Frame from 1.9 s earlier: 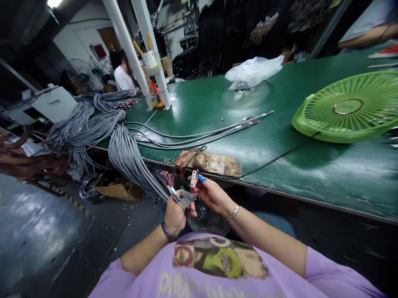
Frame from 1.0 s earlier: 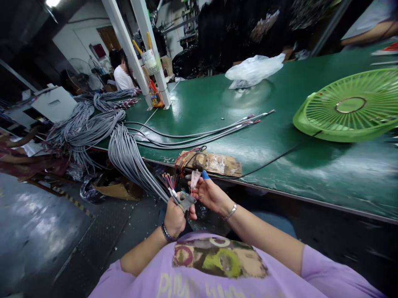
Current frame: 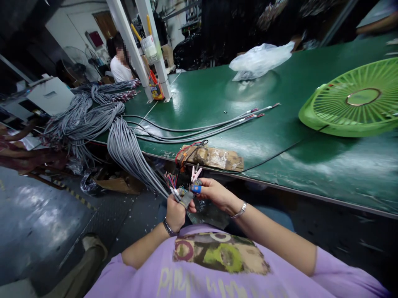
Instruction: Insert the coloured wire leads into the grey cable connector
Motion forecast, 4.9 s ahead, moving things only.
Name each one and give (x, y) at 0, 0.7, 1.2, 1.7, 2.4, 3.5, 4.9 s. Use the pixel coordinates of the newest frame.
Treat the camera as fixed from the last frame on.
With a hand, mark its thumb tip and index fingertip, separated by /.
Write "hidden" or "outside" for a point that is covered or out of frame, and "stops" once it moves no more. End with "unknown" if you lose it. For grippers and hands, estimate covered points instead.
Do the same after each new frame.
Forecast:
grey cables with coloured wire leads: (176, 194) (173, 186) (176, 184) (172, 190) (175, 186) (178, 191) (173, 194)
left hand: (191, 192)/(190, 199) (190, 186)/(188, 191) (193, 184)/(191, 190) (190, 190)/(188, 195) (192, 185)/(190, 190) (195, 191)/(192, 198) (189, 192)/(190, 200)
right hand: (192, 189)/(193, 189) (200, 168)/(193, 176) (199, 167)/(194, 173) (202, 166)/(195, 176) (199, 167)/(192, 173) (198, 194)/(197, 192) (188, 187)/(190, 192)

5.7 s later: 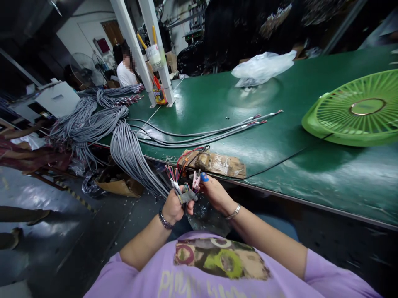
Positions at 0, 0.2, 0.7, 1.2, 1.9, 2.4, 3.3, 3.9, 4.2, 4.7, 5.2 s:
grey cables with coloured wire leads: (177, 189) (178, 189) (175, 197) (175, 192) (173, 196) (175, 192) (175, 203) (173, 195) (175, 195) (171, 203) (184, 201)
left hand: (193, 192)/(193, 197) (194, 193)/(193, 198) (193, 198)/(193, 203) (193, 192)/(191, 197) (191, 195)/(190, 200) (192, 191)/(192, 195) (193, 203)/(194, 203) (192, 195)/(191, 192) (193, 195)/(192, 193) (189, 202)/(189, 200) (197, 202)/(198, 201)
right hand: (201, 174)/(196, 184) (200, 173)/(193, 178) (203, 173)/(196, 181) (200, 173)/(195, 177) (200, 175)/(194, 177) (202, 173)/(194, 176) (194, 194)/(197, 199) (200, 172)/(192, 177) (200, 171)/(193, 177) (213, 177)/(213, 187) (206, 200)/(202, 200)

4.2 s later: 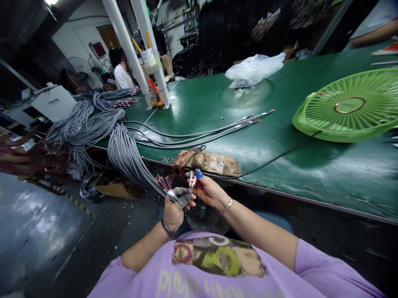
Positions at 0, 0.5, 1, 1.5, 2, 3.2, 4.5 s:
grey cables with coloured wire leads: (172, 195) (169, 202) (181, 201) (175, 206) (177, 208) (183, 205) (175, 200)
left hand: (190, 195)/(189, 193) (186, 202)/(186, 200) (194, 201)/(196, 201) (191, 209)/(190, 201) (194, 210)/(194, 203) (194, 209)/(197, 209) (189, 200)/(188, 210)
right hand: (196, 171)/(190, 176) (210, 176)/(209, 186) (203, 199)/(199, 199) (224, 191)/(200, 191) (204, 221)/(194, 209) (194, 204)/(198, 208) (190, 197)/(192, 198)

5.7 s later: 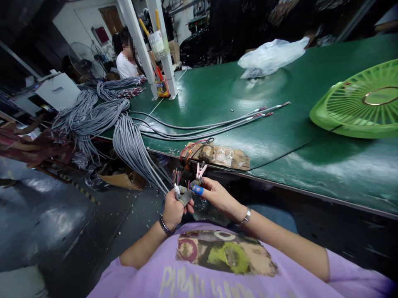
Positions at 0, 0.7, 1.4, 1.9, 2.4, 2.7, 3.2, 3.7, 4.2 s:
grey cables with coloured wire leads: (177, 191) (180, 193) (180, 180) (184, 181) (181, 183) (180, 182) (181, 179) (183, 176) (182, 184)
left hand: (192, 191)/(190, 199) (195, 192)/(192, 200) (195, 186)/(192, 190) (196, 183)/(196, 190) (195, 189)/(194, 194) (195, 188)/(192, 193) (194, 184)/(193, 189) (193, 182)/(192, 187) (198, 189)/(195, 194)
right hand: (193, 188)/(193, 188) (193, 188)/(196, 191) (203, 164)/(194, 171) (204, 162)/(197, 170) (208, 163)/(197, 171) stops

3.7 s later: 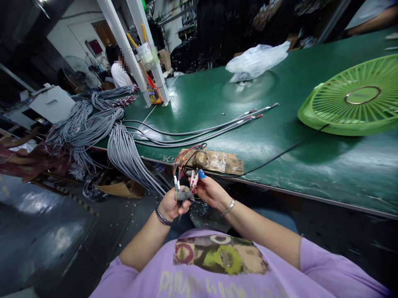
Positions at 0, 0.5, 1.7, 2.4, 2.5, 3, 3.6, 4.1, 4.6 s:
grey cables with coloured wire leads: (177, 185) (176, 193) (176, 194) (179, 193) (179, 193) (172, 196) (175, 196) (172, 196) (176, 194)
left hand: (188, 191)/(187, 195) (192, 198)/(190, 202) (192, 195)/(191, 201) (194, 193)/(192, 200) (195, 193)/(192, 200) (187, 194)/(187, 200) (190, 195)/(188, 201) (187, 193)/(185, 200) (190, 192)/(189, 199)

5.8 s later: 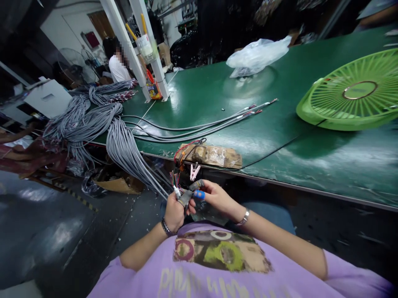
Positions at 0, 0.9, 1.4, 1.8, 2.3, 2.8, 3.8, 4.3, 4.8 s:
grey cables with coloured wire leads: (177, 192) (172, 193) (175, 195) (177, 195) (179, 196) (175, 195) (178, 184) (175, 189) (177, 187)
right hand: (196, 192)/(195, 192) (191, 187)/(196, 191) (189, 189)/(192, 192) (188, 188)/(191, 191) (188, 191)/(190, 185) (193, 183)/(194, 184) (198, 165)/(191, 173) (197, 168)/(193, 175) (197, 163)/(191, 170)

